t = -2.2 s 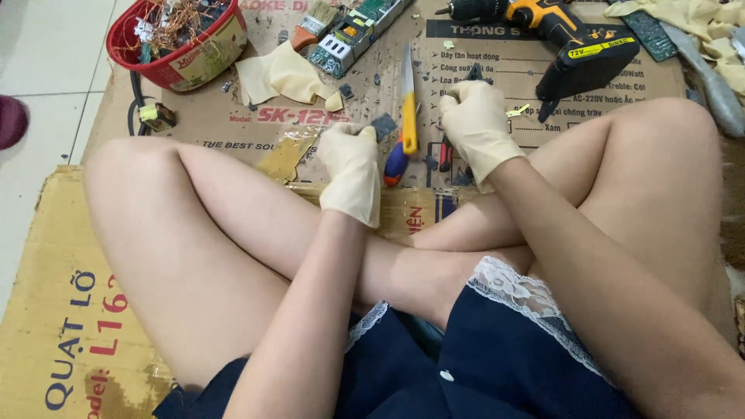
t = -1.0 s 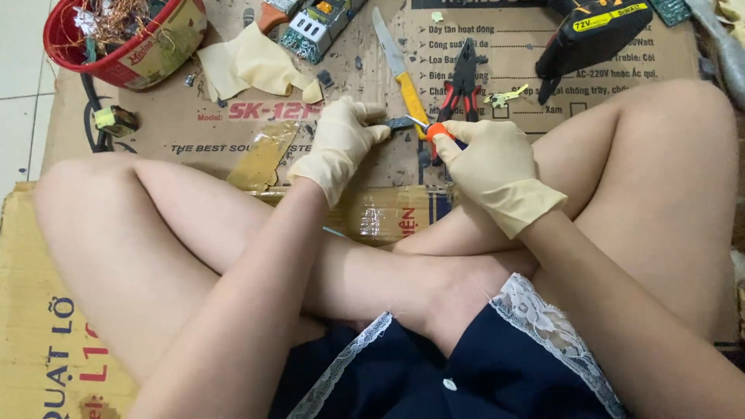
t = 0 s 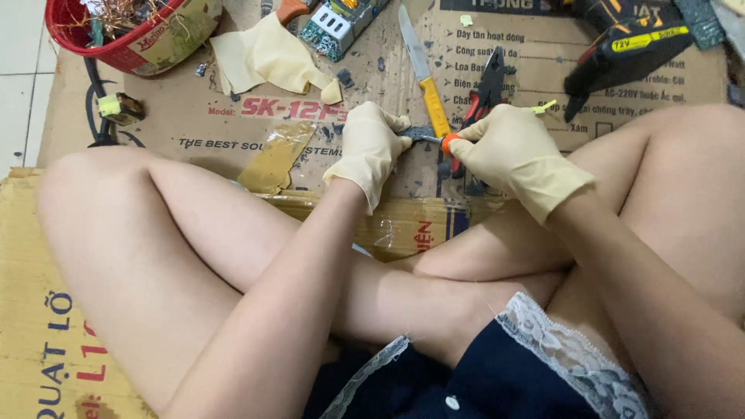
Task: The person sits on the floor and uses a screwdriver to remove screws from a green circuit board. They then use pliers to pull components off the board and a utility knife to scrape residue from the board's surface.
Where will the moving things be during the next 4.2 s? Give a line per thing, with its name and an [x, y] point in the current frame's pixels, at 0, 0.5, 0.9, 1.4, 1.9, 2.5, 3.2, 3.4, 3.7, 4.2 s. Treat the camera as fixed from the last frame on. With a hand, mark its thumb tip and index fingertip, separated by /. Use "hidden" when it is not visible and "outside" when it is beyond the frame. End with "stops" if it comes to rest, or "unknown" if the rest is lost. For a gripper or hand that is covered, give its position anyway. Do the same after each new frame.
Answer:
orange and blue screwdriver: [451, 143] [432, 133] [441, 144] [439, 145] [432, 146] [428, 145] [442, 153] [442, 148] [430, 149] [436, 150]
left hand: [412, 144]/[405, 126] [409, 147]/[404, 129] [408, 149]/[404, 129] [408, 152]/[406, 130] [404, 148]/[392, 120] [405, 149]/[389, 117] [408, 153]/[394, 128] stops
right hand: [452, 148]/[454, 140] [430, 135]/[432, 132] [437, 145]/[444, 138] [437, 148]/[443, 141] [432, 143]/[443, 150] [426, 142]/[446, 146] [442, 151]/[445, 152] [443, 148]/[449, 146] [432, 141]/[449, 140] [437, 148]/[455, 147]

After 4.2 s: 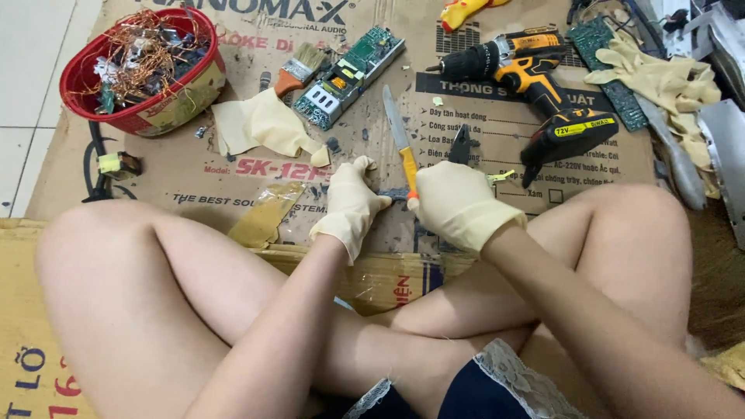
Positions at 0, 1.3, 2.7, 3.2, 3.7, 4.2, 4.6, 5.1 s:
orange and blue screwdriver: [414, 200] [430, 210] [425, 173] [430, 176] [424, 184] [427, 177] [422, 195] [420, 191]
right hand: [415, 200]/[431, 198] [428, 212]/[448, 220] [420, 176]/[454, 168] [424, 174]/[460, 167] [421, 181]/[447, 195] [413, 180]/[451, 186] [408, 195]/[448, 186] [405, 201]/[438, 197]

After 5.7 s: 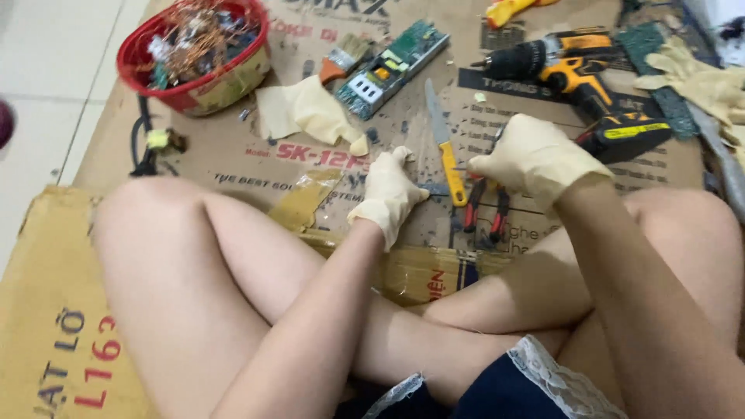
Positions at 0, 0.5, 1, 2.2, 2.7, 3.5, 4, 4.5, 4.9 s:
orange and blue screwdriver: [476, 170] [467, 182] [459, 182] [477, 210] [437, 198] [450, 194] [446, 184] [443, 158] [436, 178]
small green circuit board: [433, 189] [433, 189] [416, 177] [410, 212] [412, 190] [411, 195] [412, 199] [406, 202] [402, 200]
left hand: [427, 197]/[410, 165] [427, 197]/[410, 172] [422, 202]/[410, 173] [404, 208]/[394, 196] [410, 204]/[405, 197] [395, 184]/[400, 181] [410, 200]/[398, 207] [403, 191]/[402, 201] [393, 191]/[405, 194]
right hand: [466, 166]/[509, 173] [460, 177]/[489, 187] [456, 178]/[480, 190] [476, 218]/[483, 220] [435, 204]/[442, 200] [447, 200]/[451, 190] [448, 182]/[448, 178] [442, 150]/[461, 147] [430, 177]/[459, 158]

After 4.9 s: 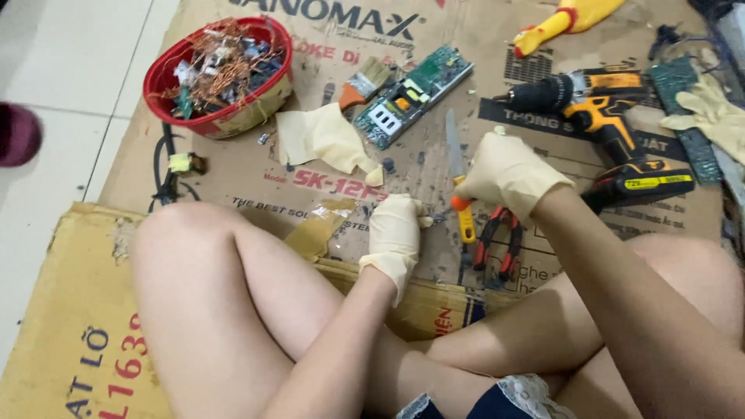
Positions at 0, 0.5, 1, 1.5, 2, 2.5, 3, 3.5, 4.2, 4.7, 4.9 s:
orange and blue screwdriver: [461, 200] [468, 194] [477, 189] [477, 182] [478, 188] [478, 208] [469, 217] [474, 225] [471, 203] [476, 204] [479, 205]
small green circuit board: [425, 219] [429, 217] [431, 220] [431, 217] [437, 222] [440, 230] [439, 228] [433, 221] [443, 223] [442, 221] [438, 217]
left hand: [416, 210]/[428, 213] [421, 214]/[424, 219] [417, 208]/[431, 212] [422, 209]/[434, 217] [423, 214]/[435, 215] [431, 223]/[435, 221] [426, 217]/[429, 218] [421, 232]/[420, 219] [420, 211]/[434, 216] [427, 231]/[427, 217] [423, 229]/[424, 216]
right hand: [455, 201]/[485, 181] [469, 205]/[492, 184] [476, 194]/[501, 184] [471, 185]/[502, 171] [474, 183]/[507, 179] [475, 208]/[494, 211] [467, 211]/[484, 215] [481, 220]/[488, 224] [471, 203]/[496, 191] [474, 211]/[498, 206] [482, 204]/[501, 199]

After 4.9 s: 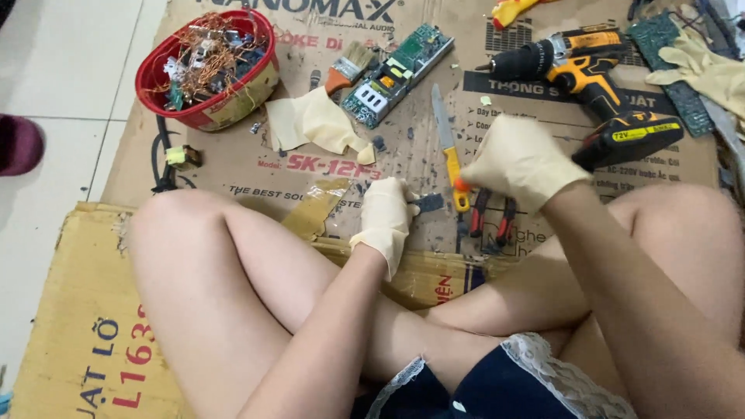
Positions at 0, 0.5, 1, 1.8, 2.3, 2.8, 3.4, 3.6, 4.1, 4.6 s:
orange and blue screwdriver: [462, 183] [463, 174] [466, 177] [457, 140] [417, 152] stops
small green circuit board: [427, 203] [426, 204] [427, 203] [436, 165] [445, 204] hidden hidden hidden hidden hidden
long green power supply circuit board: [397, 73] [397, 73] [397, 73] [397, 73] [397, 73] [397, 73] [397, 73] [397, 73] [412, 64] [432, 119]
yellow-handled knife: [449, 149] [449, 149] [449, 149] [449, 149] [449, 149] [449, 149] [449, 149] [449, 149] [440, 150] [501, 128]
left hand: [414, 216]/[414, 203] [412, 213]/[410, 199] [415, 211]/[413, 198] [419, 171]/[428, 172] [371, 183]/[368, 181] [394, 218]/[394, 217] [486, 230]/[472, 191] [409, 156]/[396, 155] [394, 123]/[353, 105] [406, 162]/[373, 131]
right hand: [464, 181]/[483, 174] [466, 165]/[484, 164] [467, 171]/[481, 168] [484, 141]/[473, 147] [463, 196]/[466, 190] [355, 135]/[366, 131] [500, 171]/[447, 193] [512, 184]/[469, 190] [429, 173]/[439, 180] [492, 138]/[494, 135]

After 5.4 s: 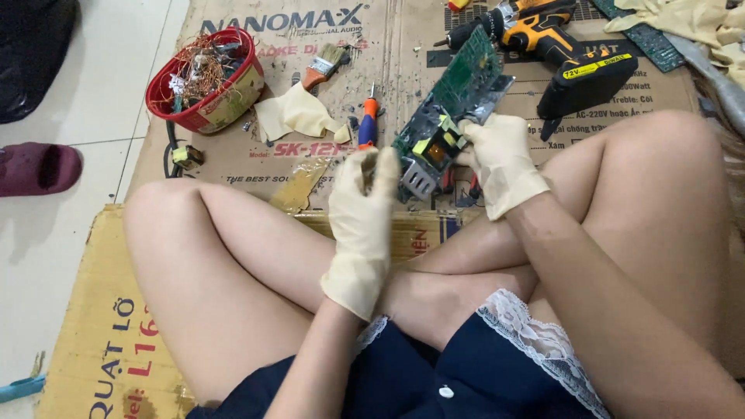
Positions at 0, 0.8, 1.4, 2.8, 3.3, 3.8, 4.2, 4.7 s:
long green power supply circuit board: [449, 113] [431, 116] [432, 120] [440, 133] [415, 129] [404, 158] [412, 171] [403, 161]
left hand: [396, 154]/[379, 153] [359, 162]/[376, 184] [370, 166]/[382, 185] [370, 156]/[368, 165] [417, 196]/[374, 159] [402, 199]/[368, 170] [398, 199]/[367, 178] [387, 197]/[361, 182]
right hand: [464, 122]/[468, 116] [440, 124]/[450, 117] [440, 103]/[447, 111] [431, 130]/[455, 125] [388, 134]/[413, 135] [417, 174]/[421, 170] [427, 188]/[436, 191] [451, 106]/[454, 87]

